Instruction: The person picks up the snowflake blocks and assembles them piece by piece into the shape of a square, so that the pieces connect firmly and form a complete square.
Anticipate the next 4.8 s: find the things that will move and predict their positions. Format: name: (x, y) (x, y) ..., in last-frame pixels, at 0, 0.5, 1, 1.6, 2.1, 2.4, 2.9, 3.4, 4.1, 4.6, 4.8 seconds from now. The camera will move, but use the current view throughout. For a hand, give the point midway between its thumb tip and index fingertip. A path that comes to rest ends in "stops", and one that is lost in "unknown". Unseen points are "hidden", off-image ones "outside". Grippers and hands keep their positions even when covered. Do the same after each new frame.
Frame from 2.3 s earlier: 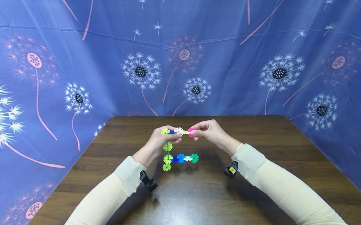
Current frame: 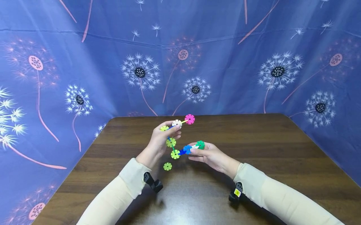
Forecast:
multicolored snowflake block assembly: (171, 143) (178, 146) (188, 150) (192, 151) (191, 154) (192, 156) (195, 156) (196, 158) stops
left hand: (181, 125) (182, 131) (186, 138) (188, 140) (189, 144) (190, 147) (183, 148) (171, 160) (173, 170) stops
right hand: (193, 150) (200, 143) (205, 133) (198, 141) (196, 151) (196, 153) (199, 153) (199, 156) stops

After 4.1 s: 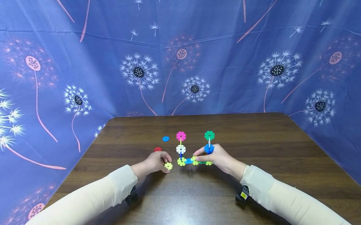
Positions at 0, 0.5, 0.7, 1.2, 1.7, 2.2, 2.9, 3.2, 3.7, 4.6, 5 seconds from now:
yellow-green snowflake block: (168, 166) (168, 167) (168, 166) (167, 147) (171, 131) (178, 130) (193, 135) (194, 137) (192, 135) (193, 137) (192, 140)
left hand: (172, 170) (172, 170) (171, 170) (172, 148) (176, 133) (184, 132) (198, 137) (199, 139) (199, 137) (198, 139) (198, 142)
right hand: (198, 159) (199, 158) (199, 159) (200, 157) (199, 158) (196, 159) (194, 159) (194, 158) (197, 144) (205, 142) (206, 142)

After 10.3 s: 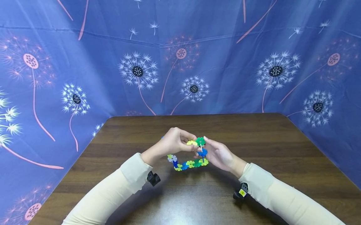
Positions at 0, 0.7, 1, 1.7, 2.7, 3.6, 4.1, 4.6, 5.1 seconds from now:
yellow-green snowflake block: (192, 143) (190, 145) (190, 145) (192, 142) (194, 142) (192, 136) (194, 137) (196, 138) (200, 134)
left hand: (200, 146) (197, 148) (198, 148) (199, 146) (201, 144) (196, 136) (181, 148) (183, 147) (178, 141)

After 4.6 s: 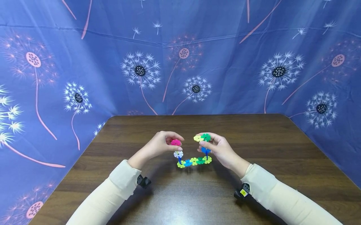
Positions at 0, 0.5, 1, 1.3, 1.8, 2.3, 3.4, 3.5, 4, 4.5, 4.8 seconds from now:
yellow-green snowflake block: (198, 138) (202, 134) (204, 134) (204, 134) (206, 133) (206, 133) (204, 133) (203, 133) (202, 133) stops
red snowflake block: hidden (159, 150) (159, 150) (159, 149) (158, 150) (160, 136) (184, 130) (186, 131) (193, 134) stops
left hand: (186, 147) (180, 141) (160, 146) (162, 151) (161, 153) (163, 137) (188, 131) (190, 132) (198, 134) stops
right hand: (202, 140) (206, 136) (208, 135) (208, 136) (210, 136) (211, 136) (208, 136) (208, 136) (205, 136) (204, 137) (204, 138)

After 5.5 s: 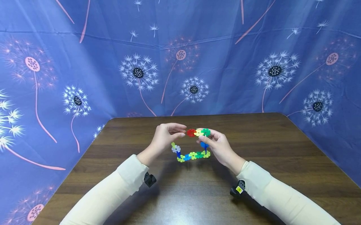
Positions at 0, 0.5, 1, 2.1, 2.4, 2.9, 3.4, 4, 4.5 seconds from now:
red snowflake block: (191, 133) (192, 133) (194, 132) (198, 132) (197, 132) (197, 132) (198, 131) (197, 132) (198, 134)
light blue snowflake block: (165, 139) (165, 139) (165, 139) (166, 138) (166, 138) (164, 138) (162, 133) (174, 125) (185, 132)
left hand: (189, 132) (178, 129) (171, 132) (168, 140) (168, 140) (167, 137) (164, 131) (176, 123) (188, 130)

